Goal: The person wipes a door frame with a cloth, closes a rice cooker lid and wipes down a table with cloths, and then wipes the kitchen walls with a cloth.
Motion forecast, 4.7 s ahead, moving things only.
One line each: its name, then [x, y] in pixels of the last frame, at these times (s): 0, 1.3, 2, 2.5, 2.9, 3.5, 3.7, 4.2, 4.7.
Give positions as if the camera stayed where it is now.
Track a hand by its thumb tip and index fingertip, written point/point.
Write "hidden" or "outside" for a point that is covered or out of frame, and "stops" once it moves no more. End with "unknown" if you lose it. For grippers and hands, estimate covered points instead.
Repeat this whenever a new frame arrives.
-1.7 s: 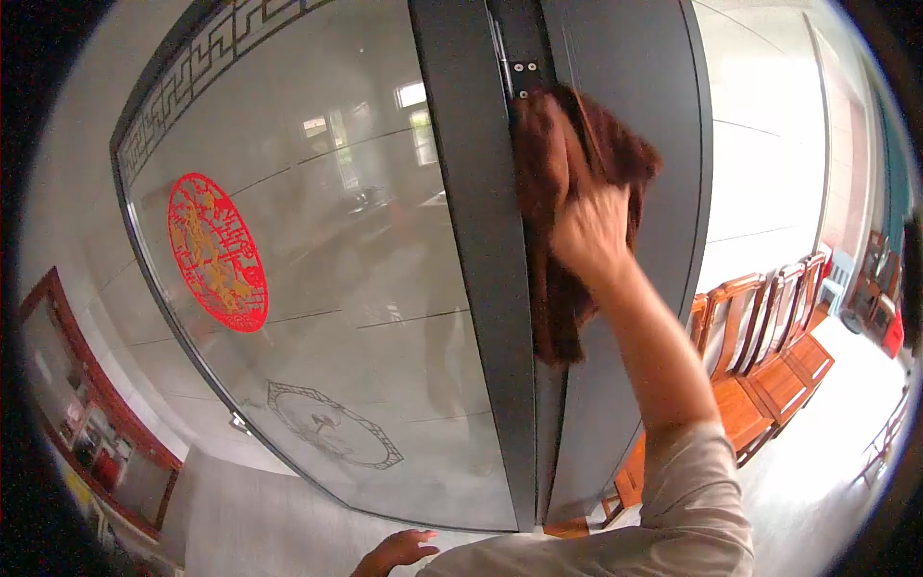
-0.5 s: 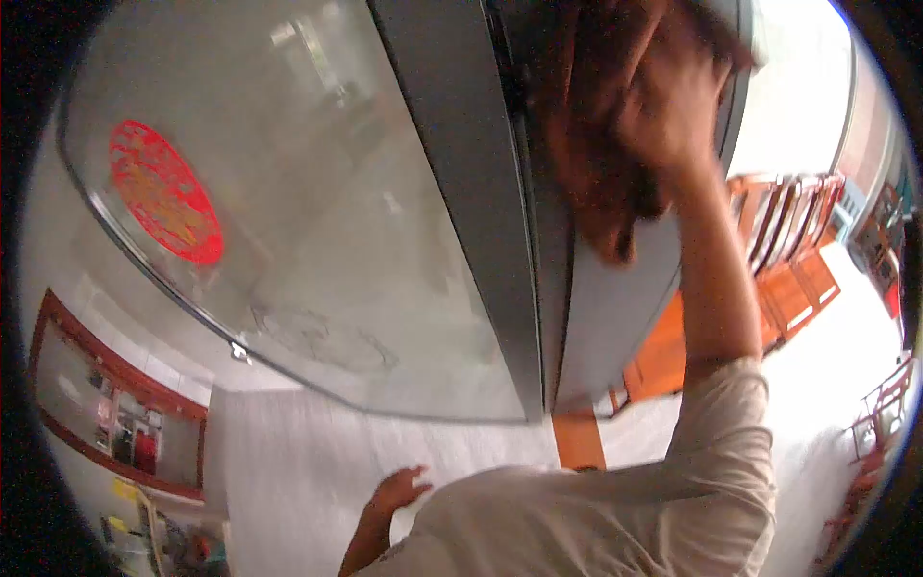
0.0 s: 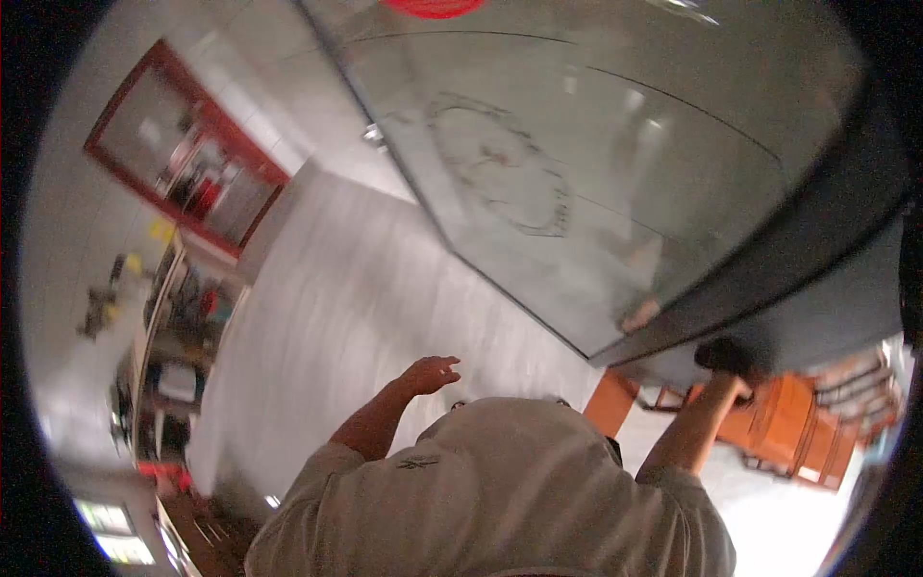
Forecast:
brown cloth: [725, 355] [318, 181] [223, 386] [221, 448] [211, 471] [215, 481] [215, 484] [227, 527] [288, 569]
left hand: [455, 380]/[453, 363] [328, 389]/[330, 393] outside unknown
right hand: [737, 314]/[754, 308] [305, 168]/[307, 174] [223, 401]/[224, 397] [219, 461]/[222, 458] [212, 480]/[214, 481] [210, 487]/[214, 485] [221, 499]/[221, 490] [222, 533]/[229, 536] [280, 572]/[289, 576]

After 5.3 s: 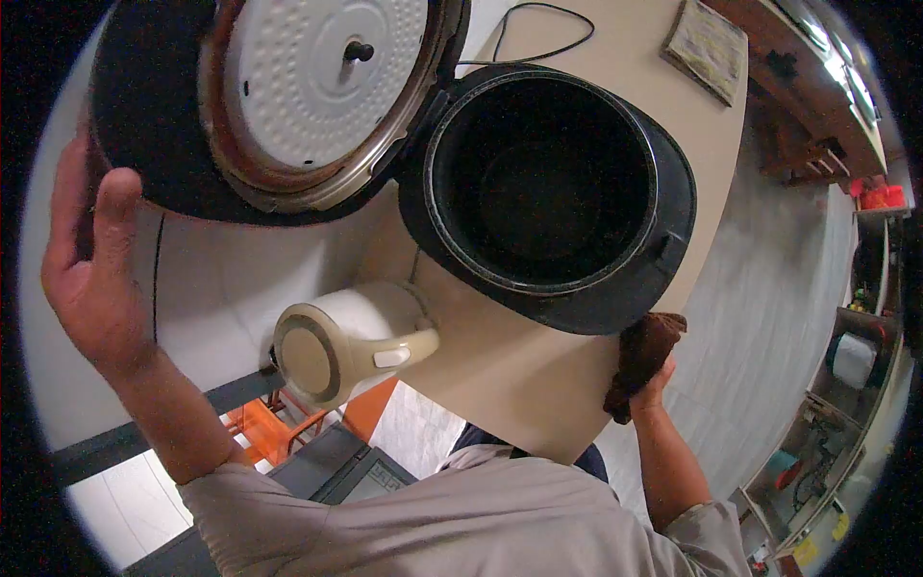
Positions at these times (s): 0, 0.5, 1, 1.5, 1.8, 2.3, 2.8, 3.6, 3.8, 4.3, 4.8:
brown cloth: [643, 359] [634, 357] [608, 348] [613, 348] [615, 362] [619, 360] [619, 362] [555, 396] [612, 335] [611, 365] [516, 426]
rice cooker lid: [296, 84] [481, 55] [491, 130] [499, 146] [515, 188] stops
left hand: [122, 172]/[92, 123] [420, 345]/[345, 210] [573, 382]/[629, 345] [599, 396]/[611, 353] [415, 386]/[397, 335] [276, 87]/[263, 38] [335, 109]/[322, 58] [426, 540]/[419, 533] [419, 524]/[409, 515] [439, 488]/[437, 468] [406, 448]/[380, 391]
right hand: [647, 337]/[644, 326] [631, 339]/[636, 324] [624, 333]/[621, 326] [628, 333]/[623, 328] [631, 341]/[624, 328] [637, 341]/[628, 327] [653, 346]/[636, 330] [538, 425]/[526, 404] [569, 370]/[577, 336] [594, 372]/[604, 341] [493, 436]/[487, 408]

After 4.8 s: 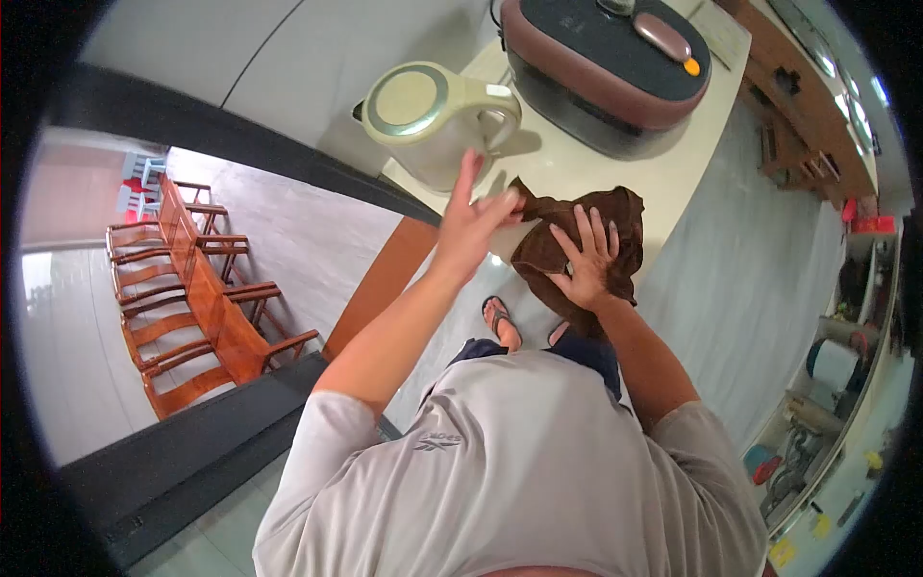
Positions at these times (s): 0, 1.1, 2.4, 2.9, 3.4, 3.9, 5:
brown cloth: [580, 252] [521, 160] [555, 250] [466, 230] [407, 214] [599, 238] [571, 251]
left hand: [509, 198]/[480, 160] [460, 195]/[445, 185] [535, 202]/[512, 172] [441, 358]/[434, 342] [427, 375]/[417, 361] [456, 175]/[448, 145] [430, 364]/[425, 360]
right hand: [552, 272]/[557, 225] [505, 154]/[501, 121] [544, 272]/[527, 241] [451, 247]/[428, 231] [411, 233]/[390, 212] [586, 237]/[579, 203] [505, 81]/[496, 85]

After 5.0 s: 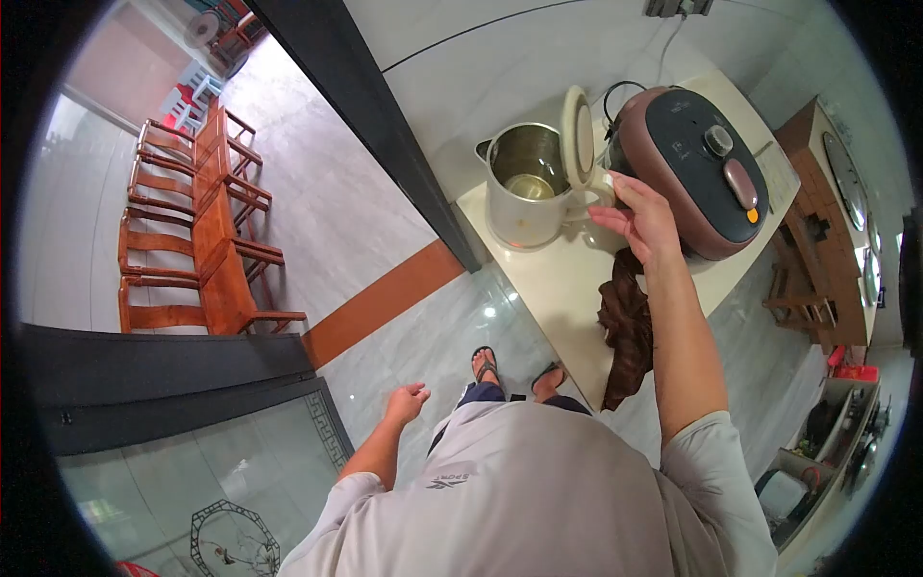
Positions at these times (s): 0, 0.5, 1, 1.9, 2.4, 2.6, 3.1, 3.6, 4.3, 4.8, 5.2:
brown cloth: [626, 329] [626, 329] [626, 329] [727, 324] [768, 235] [774, 229] [762, 325] [745, 376] [713, 402] [699, 416] [679, 409]
left hand: [428, 392]/[421, 386] [423, 377]/[417, 370] [408, 375]/[405, 369] [627, 383]/[630, 339] [625, 388]/[618, 335] [625, 390]/[618, 336] [724, 362]/[713, 332] [716, 396]/[699, 380] [662, 420]/[651, 402] [656, 450]/[650, 442] [615, 412]/[592, 411]
right hand: [618, 178]/[604, 176] [578, 178]/[573, 139] [578, 268]/[581, 235] [678, 328]/[684, 303] [749, 241]/[750, 225] [764, 239]/[767, 233] [760, 300]/[748, 297] [753, 313]/[750, 293] [735, 429]/[701, 401] [732, 378]/[723, 365] [702, 323]/[705, 301]

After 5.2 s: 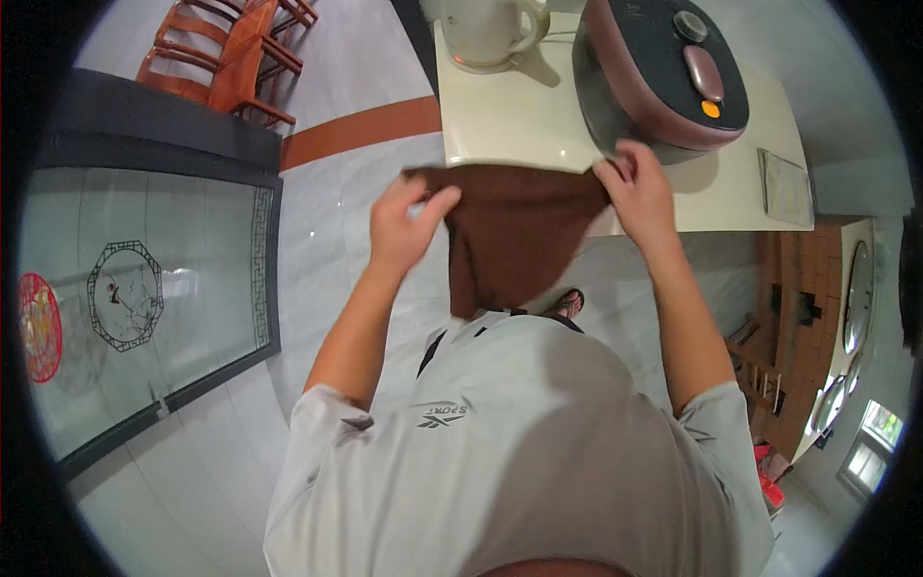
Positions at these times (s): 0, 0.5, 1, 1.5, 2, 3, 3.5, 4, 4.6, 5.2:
brown cloth: [512, 228] [500, 175] [484, 127] [557, 181] [718, 199] [744, 198] [728, 165] [692, 76] [746, 85] [778, 116]
black power cord: [732, 74] [732, 74] [732, 74] [732, 74] [732, 74] [732, 74] [763, 47] outside outside [693, 59]
left hand: [448, 207]/[426, 196] [500, 190]/[460, 165] [486, 122]/[453, 100] [554, 206]/[543, 160] [742, 226]/[749, 212] [766, 145]/[766, 133] [775, 32]/[769, 25] unknown
right hand: [598, 171]/[615, 158] [489, 189]/[503, 149] [483, 118]/[500, 90] [566, 188]/[575, 154] [706, 184]/[719, 163] [732, 188]/[733, 165] [717, 150]/[710, 122] [680, 46]/[674, 32] [751, 79]/[749, 63] [788, 119]/[796, 113]

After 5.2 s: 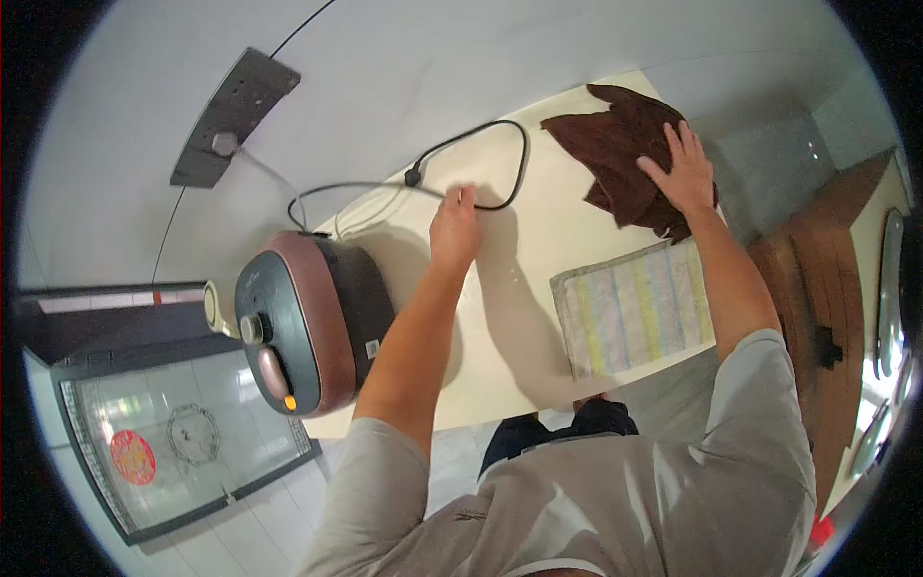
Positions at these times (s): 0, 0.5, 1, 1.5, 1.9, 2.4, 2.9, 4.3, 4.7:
brown cloth: [627, 159] [642, 165] [491, 311] [618, 303] [527, 388] [711, 269] [654, 146] [688, 459] [752, 450]
pastel striped towel: [635, 307] [644, 327] [295, 388] [322, 484] [339, 485] [587, 363] [599, 280] [613, 299] [620, 195]
left hand: [473, 213]/[474, 198] [581, 346]/[579, 326] [221, 397]/[226, 360] [203, 531]/[191, 500] [271, 504]/[257, 469] [486, 399]/[475, 350] [564, 364]/[563, 319] [638, 322]/[641, 276] [587, 169]/[569, 170]
right hand: [650, 151]/[670, 121] [665, 162]/[661, 135] [466, 338]/[458, 294] [595, 294]/[590, 259] [522, 403]/[517, 384] [687, 259]/[710, 232] [651, 130]/[655, 107] [701, 462]/[697, 459] [766, 440]/[763, 433]

